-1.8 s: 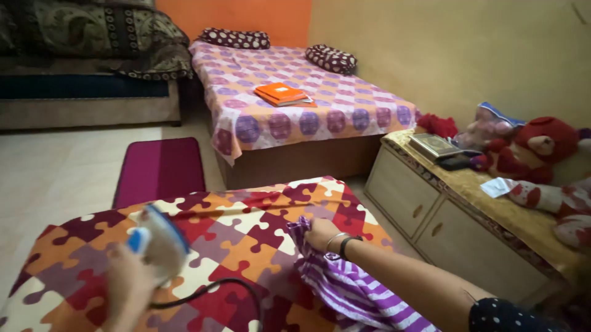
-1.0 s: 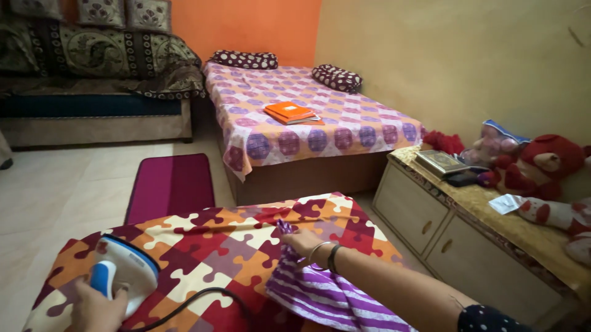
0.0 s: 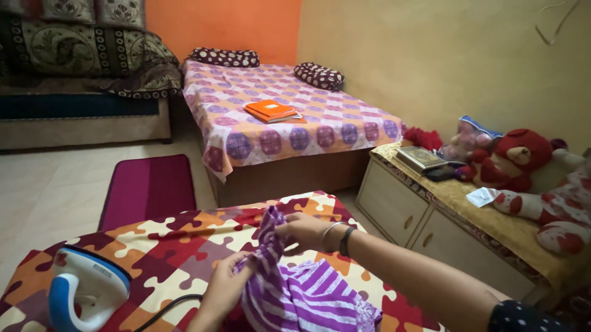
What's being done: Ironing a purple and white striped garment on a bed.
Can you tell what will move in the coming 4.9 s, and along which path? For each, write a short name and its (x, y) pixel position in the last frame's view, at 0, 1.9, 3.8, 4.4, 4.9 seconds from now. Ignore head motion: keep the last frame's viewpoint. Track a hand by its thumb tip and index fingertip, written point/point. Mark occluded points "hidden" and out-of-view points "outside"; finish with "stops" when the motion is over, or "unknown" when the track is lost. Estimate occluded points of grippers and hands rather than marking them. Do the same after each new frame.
purple and white striped garment: (300, 290) hidden (266, 267) (269, 254) (268, 267)
right hand: (273, 231)/(268, 232) (306, 228)/(310, 218) unknown

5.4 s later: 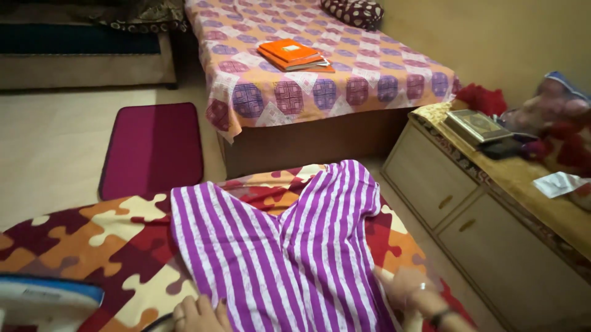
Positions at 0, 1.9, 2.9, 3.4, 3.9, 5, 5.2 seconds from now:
blue and white electric iron: (46, 306) (46, 306) outside (231, 260) outside outside (319, 323)
purple and white striped garment: (282, 258) (297, 282) stops
right hand: (378, 279)/(392, 278) outside (413, 324)/outside (403, 321)/outside outside/(344, 305) outside outside

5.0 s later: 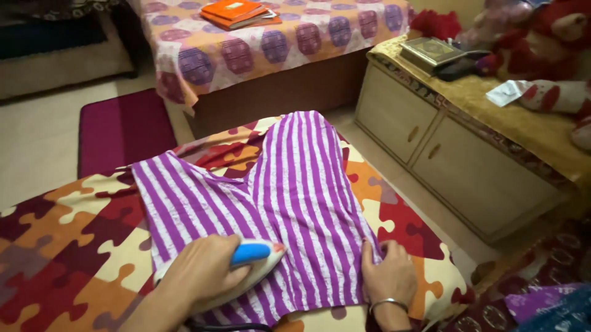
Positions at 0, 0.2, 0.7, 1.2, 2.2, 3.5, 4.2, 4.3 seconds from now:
blue and white electric iron: (222, 272) (280, 245) (321, 197) (218, 269) (115, 268) (288, 162) (292, 128) (286, 130)
left hand: (248, 270)/(234, 263) (300, 269)/(294, 248) (350, 191)/(334, 184) (250, 281)/(243, 264) (134, 222)/(105, 249) (311, 156)/(295, 152) (307, 115)/(296, 112) (294, 111)/(287, 110)
right hand: (364, 244)/(382, 244) (375, 246)/(382, 252) (391, 250)/(392, 254) (391, 246)/(395, 251) outside (349, 174)/(362, 169) (358, 153)/(358, 159) (352, 154)/(355, 161)

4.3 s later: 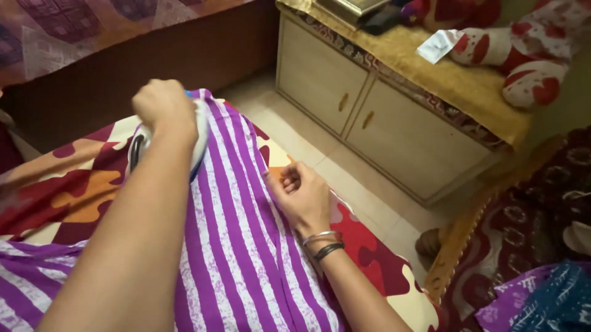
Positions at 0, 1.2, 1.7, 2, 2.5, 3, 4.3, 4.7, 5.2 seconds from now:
blue and white electric iron: (175, 136) outside outside outside outside outside outside outside outside
left hand: (183, 102)/(172, 103) outside outside outside outside outside outside outside outside
right hand: (276, 169)/(284, 176) (91, 262)/(98, 247) (76, 228)/(91, 221) (88, 221)/(106, 216) (85, 220)/(103, 218) (75, 250)/(97, 213) outside outside outside/(10, 305)

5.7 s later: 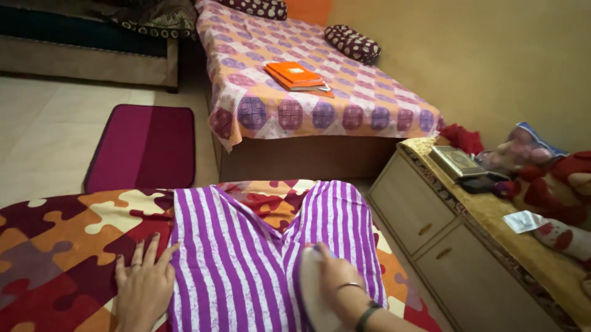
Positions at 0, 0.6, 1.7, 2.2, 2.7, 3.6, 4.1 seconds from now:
blue and white electric iron: (319, 288) (302, 310) (355, 240) (309, 317) (398, 301) (383, 291) (314, 319)
left hand: (168, 263)/(173, 241) (231, 309)/(225, 279) unknown
right hand: (329, 272)/(319, 246) (312, 302)/(305, 273) (352, 219)/(342, 204) (314, 313)/(309, 286) (401, 271)/(401, 256) (393, 257)/(397, 247) (318, 329)/(303, 304)

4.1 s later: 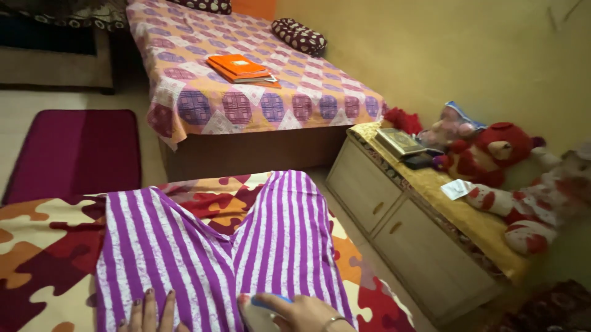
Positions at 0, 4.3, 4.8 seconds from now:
blue and white electric iron: (268, 314) (376, 284) (376, 284)
purple and white striped garment: (226, 266) (259, 256) (224, 247)
left hand: (180, 318)/(169, 292) (148, 195)/(156, 193) (17, 134)/outside

